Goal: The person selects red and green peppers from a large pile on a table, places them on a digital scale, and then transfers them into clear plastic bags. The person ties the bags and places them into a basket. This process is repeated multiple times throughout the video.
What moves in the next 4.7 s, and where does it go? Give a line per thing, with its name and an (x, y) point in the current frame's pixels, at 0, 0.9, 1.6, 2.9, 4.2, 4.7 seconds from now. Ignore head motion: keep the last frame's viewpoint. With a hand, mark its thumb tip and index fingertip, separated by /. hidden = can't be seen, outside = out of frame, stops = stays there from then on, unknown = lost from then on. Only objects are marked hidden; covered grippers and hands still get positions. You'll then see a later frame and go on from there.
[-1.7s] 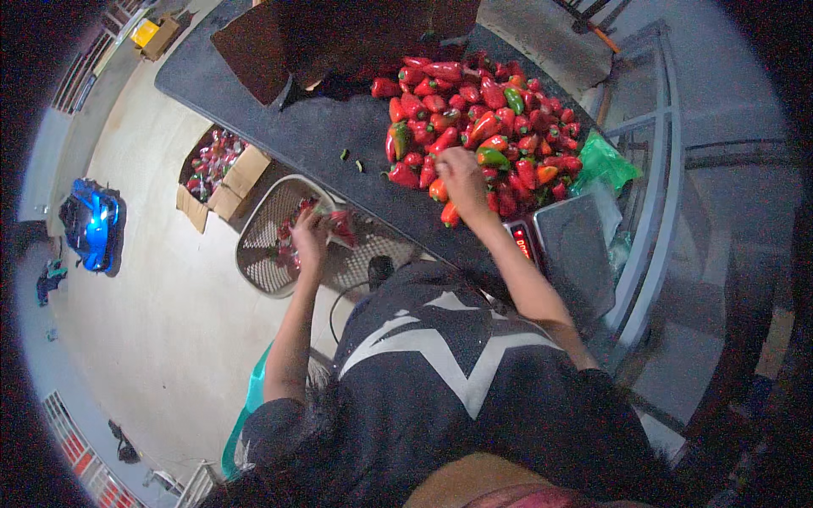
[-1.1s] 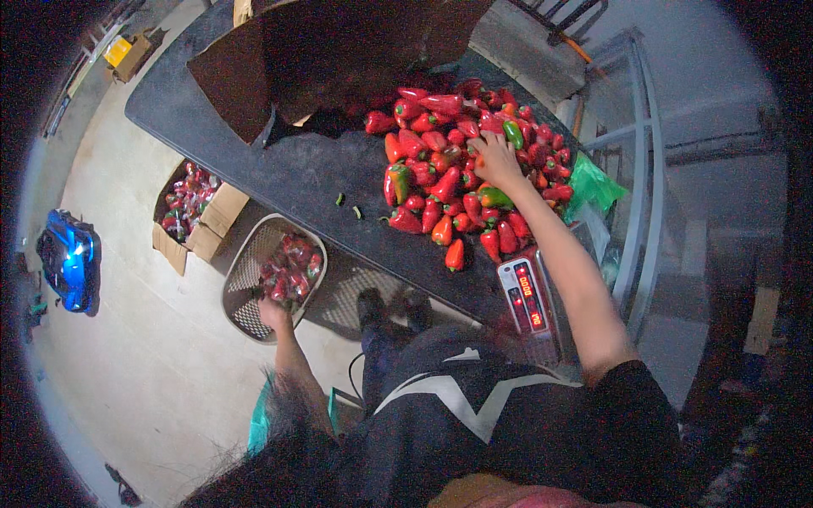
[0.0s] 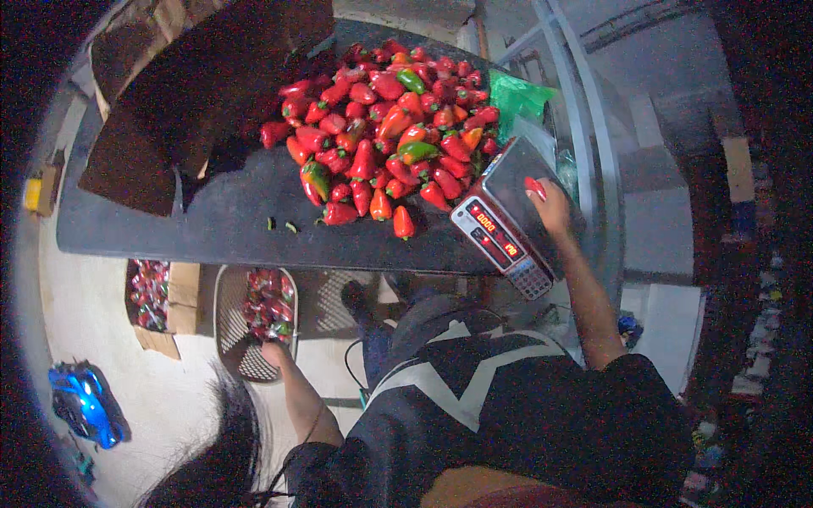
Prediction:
left hand: (280, 333)/(272, 334) (395, 148)/(397, 129) (383, 160)/(379, 123) (375, 182)/(367, 159) (376, 186)/(366, 160) (419, 159)/(410, 122)
right hand: (529, 192)/(536, 184) (518, 211)/(533, 186) (530, 189)/(538, 169) (422, 111)/(429, 89) (433, 116)/(438, 100) (413, 107)/(409, 96)

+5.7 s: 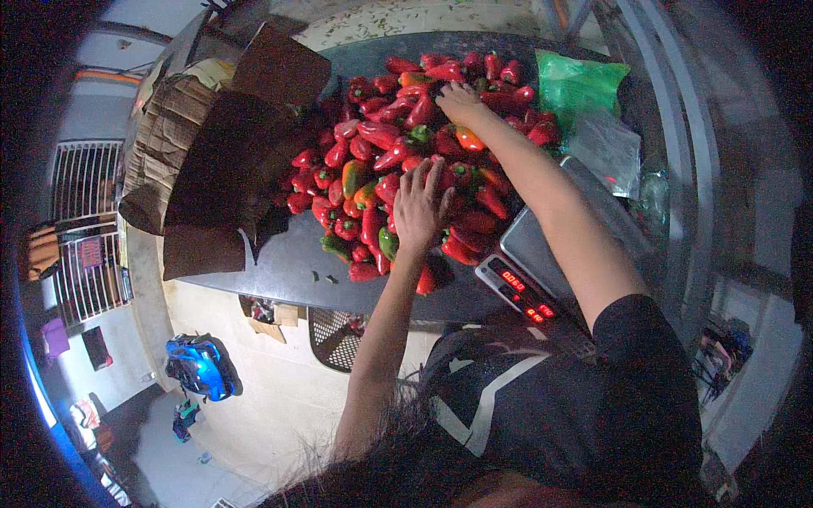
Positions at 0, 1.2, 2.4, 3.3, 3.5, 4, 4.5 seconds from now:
small red pepper: hidden (545, 95) (617, 251) stops
left hand: (450, 189)/(439, 159) (449, 181)/(437, 154) (484, 242)/(499, 224) (486, 215)/(502, 197) (502, 200)/(522, 182) (509, 202)/(535, 181) (518, 188)/(534, 171)
right hand: (447, 105)/(438, 98) (533, 105)/(534, 90) (618, 241)/(621, 224) (631, 250)/(631, 232) (639, 253)/(638, 235) (644, 266)/(646, 249) (642, 192)/(644, 178)

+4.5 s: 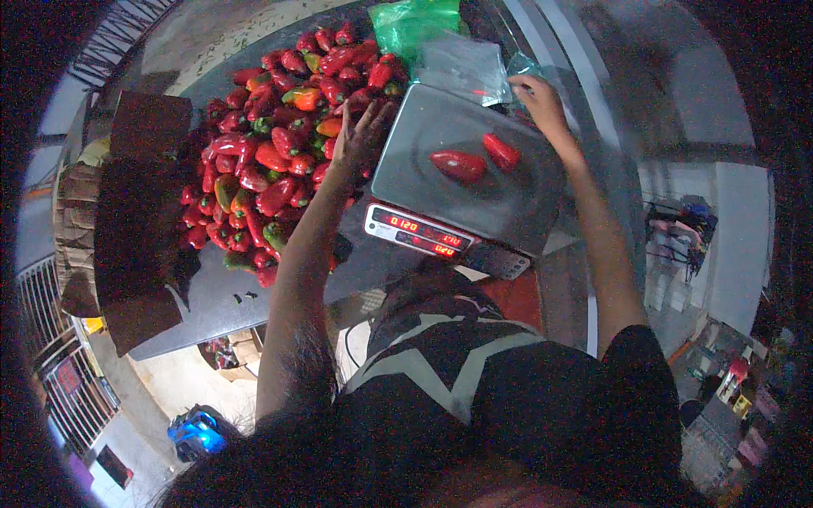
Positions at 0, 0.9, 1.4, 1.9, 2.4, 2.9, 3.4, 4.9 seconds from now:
clear plastic bag: (465, 69) (513, 20) (350, 354) (347, 330) (403, 245) (467, 53) (480, 59) (408, 210)
spare clear plastic bags: (465, 69) (513, 21) (349, 360) (347, 335) (395, 246) (470, 55) (487, 75) (470, 72)
left hand: (384, 139)/(394, 115) (349, 190)/(337, 158) (324, 338)/(320, 316) (327, 328)/(328, 316) (348, 233)/(346, 216) (423, 27)/(417, 29) (477, 54)/(454, 28) (397, 176)/(440, 148)
right hand: (513, 90)/(510, 77) outside (327, 325)/(327, 316) (371, 318)/(371, 312) (446, 186)/(440, 186) (499, 32)/(500, 41) (484, 40)/(485, 46) (427, 253)/(421, 251)

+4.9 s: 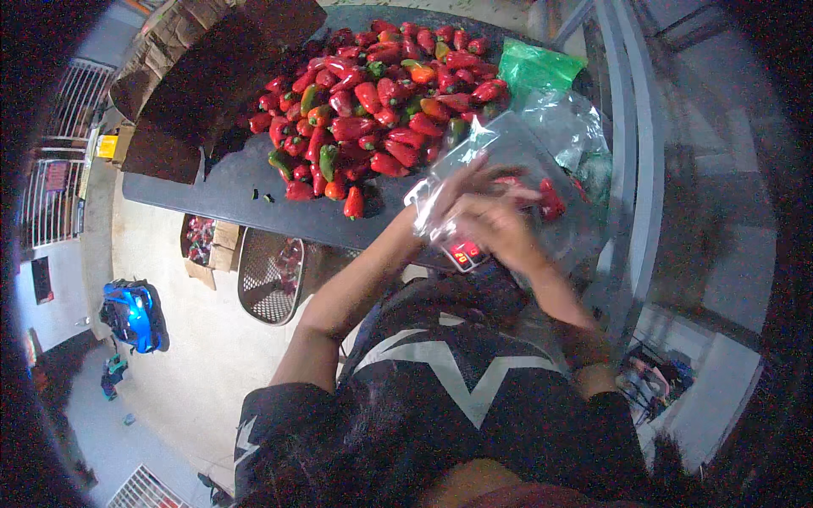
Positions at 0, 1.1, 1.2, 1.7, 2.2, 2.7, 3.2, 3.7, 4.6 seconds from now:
clear plastic bag: (467, 184) (299, 298) (315, 288) (327, 273) (326, 253) (319, 245) (327, 234) (331, 258) (342, 268)
red pepper: (460, 132) (394, 150) (377, 194) (387, 204) stops
green pepper: (329, 161) (329, 161) (329, 161) (329, 161) (329, 161) (329, 161) (329, 161) (325, 166) (394, 176)
left hand: (477, 152)/(513, 159) (273, 268)/(283, 265) (288, 259)/(293, 260) (321, 245)/(316, 238) (307, 262)/(300, 257) (282, 255)/(288, 259) (285, 243)/(290, 236) (331, 262)/(335, 263) (344, 247)/(346, 248)
right hand: (464, 225)/(457, 225) (391, 145)/(404, 137) (377, 196)/(379, 180) (328, 240)/(327, 225) (347, 193)/(346, 199) (369, 163)/(367, 170) (375, 159)/(377, 163) (336, 176)/(327, 168) (400, 180)/(399, 161)

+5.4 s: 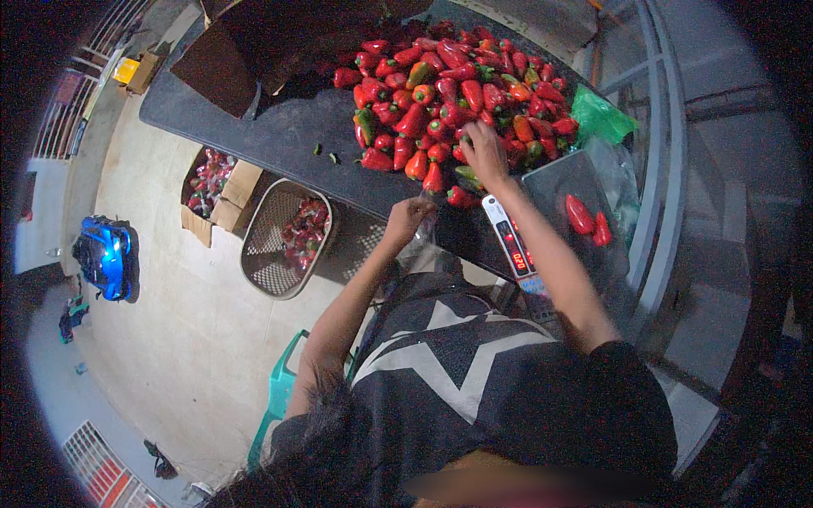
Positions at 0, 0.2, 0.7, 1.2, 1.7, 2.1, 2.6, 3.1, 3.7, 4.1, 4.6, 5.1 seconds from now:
clear plastic bag: (419, 241) (402, 244) (373, 265) (405, 225) (401, 235) (402, 213) (409, 265) (434, 239) (371, 255) (355, 253) (398, 231) (399, 245)
green-orange pepper: (420, 74) (418, 76) (472, 89) (469, 150) (460, 169) stops
left hand: (429, 207)/(429, 206) (408, 225)/(406, 225) (371, 230)/(369, 243) (420, 216)/(413, 214) (412, 206)/(410, 199) (396, 225)/(394, 214) (396, 233)/(412, 233) (418, 208)/(414, 213) (339, 187)/(339, 202) (296, 205)/(290, 201) (360, 207)/(360, 205) (382, 221)/(381, 211)
right hand: (462, 139)/(465, 129) (429, 75)/(419, 65) (467, 102)/(475, 79) (473, 160)/(479, 142) (410, 188)/(408, 180) (433, 190)/(422, 194) (409, 222)/(414, 228) (474, 203)/(470, 215) (394, 261)/(392, 248) (399, 231)/(404, 230) (452, 217)/(454, 212) (459, 196)/(459, 210)

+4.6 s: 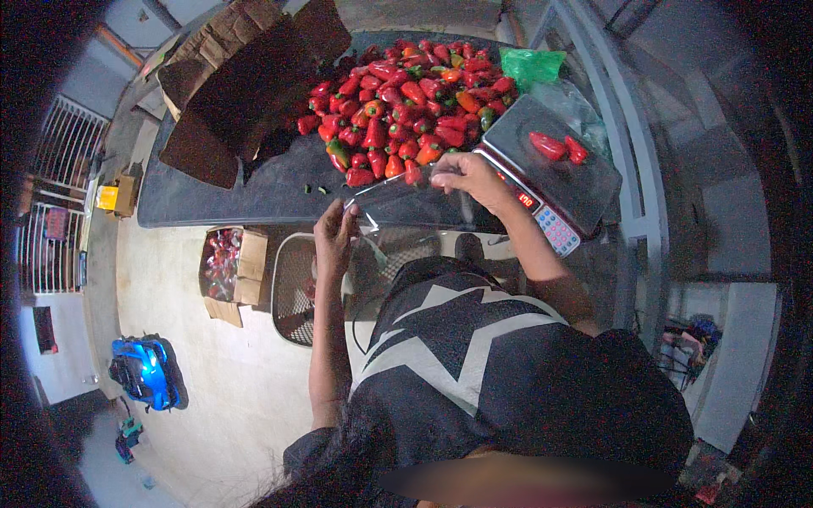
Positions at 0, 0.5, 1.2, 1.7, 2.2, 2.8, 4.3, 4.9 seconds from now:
clear plastic bag: (394, 213) (398, 222) (412, 228) (420, 239) (436, 228) (432, 223) (376, 234) (395, 213)
left hand: (355, 206)/(355, 207) (377, 209)/(373, 202) (416, 200)/(410, 194) (418, 215)/(409, 201) (422, 212)/(415, 211) (416, 210)/(410, 209) (332, 204)/(353, 199) (361, 193)/(381, 188)
right hand: (432, 181)/(433, 179) (427, 158)/(434, 172) (416, 189)/(419, 204) (415, 201)/(423, 220) (442, 196)/(438, 203) (443, 180)/(438, 180) (395, 215)/(390, 227) (436, 173)/(425, 184)

